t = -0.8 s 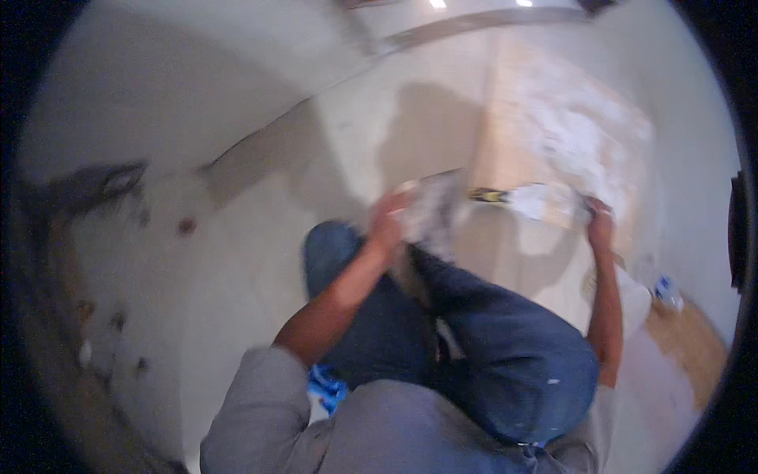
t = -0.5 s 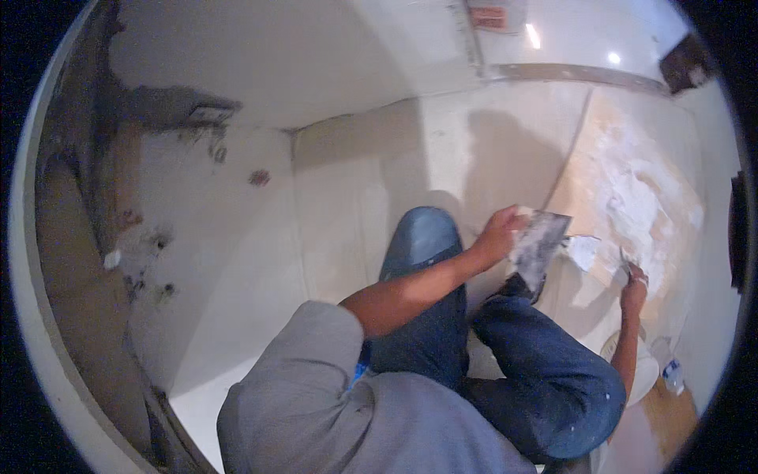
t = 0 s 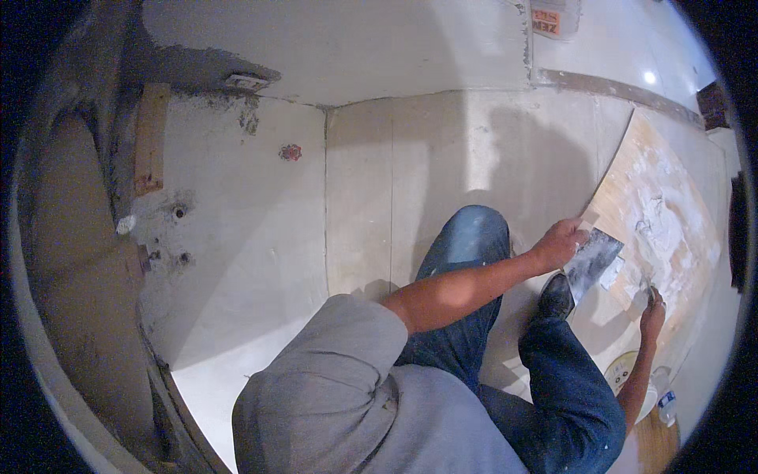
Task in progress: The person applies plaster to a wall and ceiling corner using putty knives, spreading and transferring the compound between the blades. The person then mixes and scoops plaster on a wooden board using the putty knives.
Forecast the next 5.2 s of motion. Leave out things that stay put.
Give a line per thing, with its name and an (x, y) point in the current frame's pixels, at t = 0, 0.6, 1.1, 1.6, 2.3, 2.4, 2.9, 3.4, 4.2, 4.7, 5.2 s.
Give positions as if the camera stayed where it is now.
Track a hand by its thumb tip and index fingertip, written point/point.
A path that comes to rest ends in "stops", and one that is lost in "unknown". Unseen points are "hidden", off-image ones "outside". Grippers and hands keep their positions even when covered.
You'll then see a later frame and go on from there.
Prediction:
flat metal putty blade: (591, 263) (627, 262) (625, 243) (620, 237) (608, 237) (608, 237) (574, 251) (555, 248) (563, 230) (611, 217) (656, 163)
flat metal putty blade: (650, 293) (669, 310) (633, 300) (665, 262) (608, 282) (612, 280) (652, 276) (650, 278) (673, 275) (665, 242) (666, 209)
left hand: (588, 235)/(586, 238) (615, 241)/(613, 244) (605, 227)/(600, 221) (604, 231)/(608, 233) (600, 224)/(603, 227) (599, 220)/(603, 225) (564, 229)/(573, 231) (543, 238)/(548, 230) (557, 215)/(558, 205) (603, 194)/(601, 197) (647, 141)/(644, 144)
right hand: (654, 302)/(655, 288) (652, 327)/(656, 330) (633, 299)/(640, 282) (659, 273)/(661, 263) (627, 282)/(632, 264) (630, 285)/(633, 268) (657, 290)/(659, 278) (664, 293)/(656, 276) (673, 291)/(679, 278) (667, 271)/(670, 252) (667, 244)/(663, 222)

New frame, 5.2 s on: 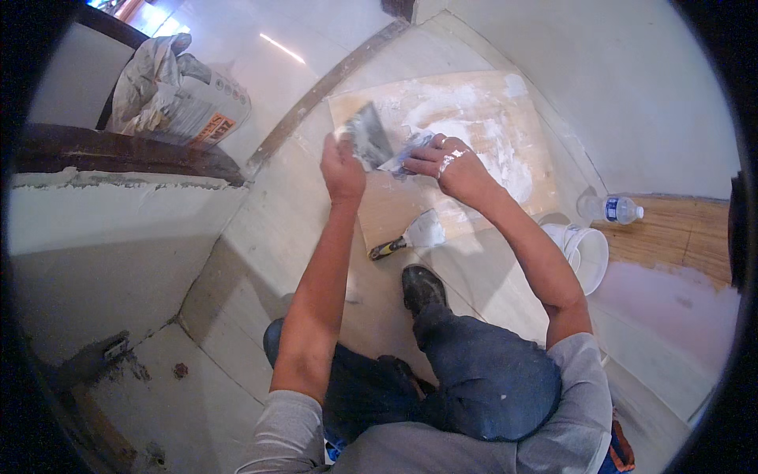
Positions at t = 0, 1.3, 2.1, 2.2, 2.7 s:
flat metal putty blade: (366, 136) (312, 287) (315, 275) (319, 276) (324, 277)
flat metal putty blade: (406, 154) (411, 156) (457, 164) (467, 164) (477, 147)
left hand: (341, 136)/(345, 138) (289, 299)/(292, 293) (294, 277)/(297, 269) (292, 275)/(297, 267) (300, 278)/(308, 273)
right hand: (437, 170)/(414, 164) (409, 160)/(402, 160) (459, 157)/(459, 148) (476, 159)/(474, 145) (483, 146)/(483, 144)

